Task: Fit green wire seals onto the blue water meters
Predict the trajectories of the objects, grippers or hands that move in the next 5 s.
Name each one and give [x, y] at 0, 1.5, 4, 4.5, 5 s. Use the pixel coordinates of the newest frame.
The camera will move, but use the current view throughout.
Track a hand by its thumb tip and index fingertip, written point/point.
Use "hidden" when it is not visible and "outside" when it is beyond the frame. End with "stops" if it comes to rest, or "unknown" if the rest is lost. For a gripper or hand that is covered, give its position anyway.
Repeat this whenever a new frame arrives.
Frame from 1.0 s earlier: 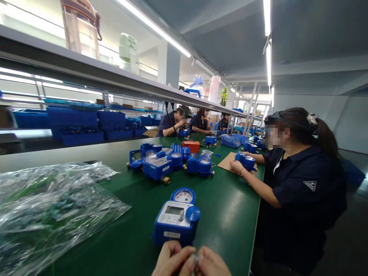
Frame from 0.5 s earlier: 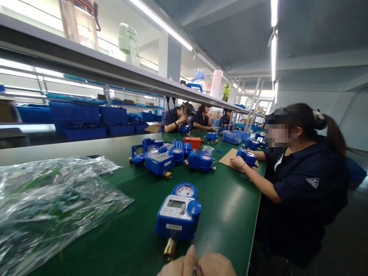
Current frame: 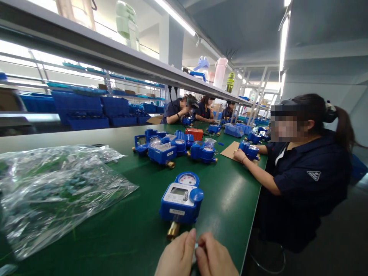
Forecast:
right hand: [199, 246]/[196, 254] [203, 249]/[201, 245] [194, 226]/[198, 228] [197, 221]/[197, 230] [199, 234]/[201, 235]

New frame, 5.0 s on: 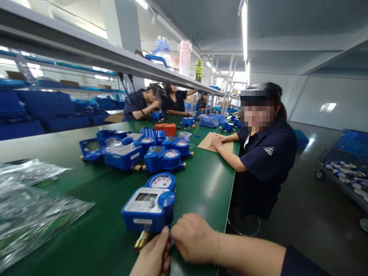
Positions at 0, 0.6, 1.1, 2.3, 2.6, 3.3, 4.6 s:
blue water meter: [149, 205] [149, 205] [149, 205] [149, 205] [145, 204] [139, 205] [161, 192]
right hand: [174, 241]/[177, 240] [177, 243]/[176, 252] [178, 236]/[182, 240] [156, 238]/[179, 196] [151, 222]/[163, 186] [165, 224]/[164, 226] [166, 187]/[166, 187]

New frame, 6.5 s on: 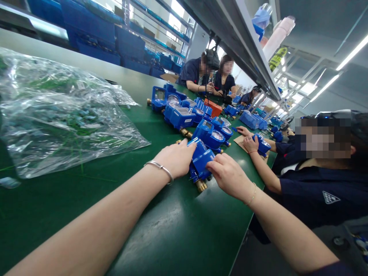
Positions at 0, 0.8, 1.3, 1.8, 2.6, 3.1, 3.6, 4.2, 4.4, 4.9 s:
green wire seal: hidden [224, 188] [215, 176] [219, 176] [211, 182] [212, 182] [209, 183] stops
left hand: [190, 164]/[197, 151] [164, 183]/[165, 192] [214, 175]/[200, 193] [217, 176]/[208, 183] [202, 189]/[196, 197] [200, 188]/[194, 196] [200, 186]/[194, 195] [199, 188]/[193, 197] stops
right hand: [212, 169]/[208, 169] [218, 184]/[214, 182] [214, 178]/[214, 167] [220, 178]/[223, 171] [217, 185]/[219, 177] [216, 187]/[218, 178] [212, 187]/[212, 179] [213, 186]/[214, 179] [213, 188]/[214, 180] [211, 190]/[213, 181]

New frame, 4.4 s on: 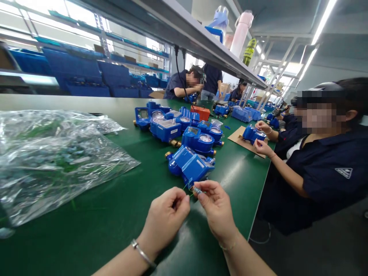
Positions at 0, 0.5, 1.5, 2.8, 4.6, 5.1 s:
left hand: [187, 198]/[185, 207] [186, 199]/[184, 208] [192, 196]/[190, 195] [194, 192]/[193, 204] unknown
right hand: [199, 194]/[200, 186] [198, 196]/[200, 187] [196, 198]/[197, 185] [196, 193]/[194, 205] unknown

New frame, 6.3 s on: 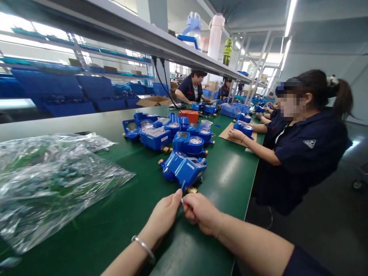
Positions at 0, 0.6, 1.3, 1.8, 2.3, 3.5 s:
green wire seal: [182, 200] [188, 206] [203, 258] [206, 237] hidden hidden
left hand: [186, 189]/[184, 209] [192, 195]/[191, 214] [204, 246]/[204, 275] [216, 230]/[208, 255] [215, 226]/[208, 253] [201, 225]/[189, 253]
right hand: [185, 198]/[184, 213] [189, 206]/[188, 212] [205, 253]/outside [204, 241]/[204, 250] [212, 243]/[207, 244] [203, 253]/[201, 244]

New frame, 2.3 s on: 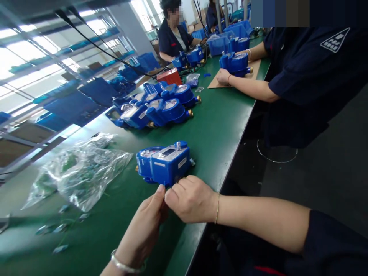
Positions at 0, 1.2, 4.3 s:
left hand: [170, 187]/[170, 206] [154, 190]/[155, 209] unknown
right hand: [169, 201]/[171, 200] [156, 211]/[161, 203] [200, 172]/[202, 165]

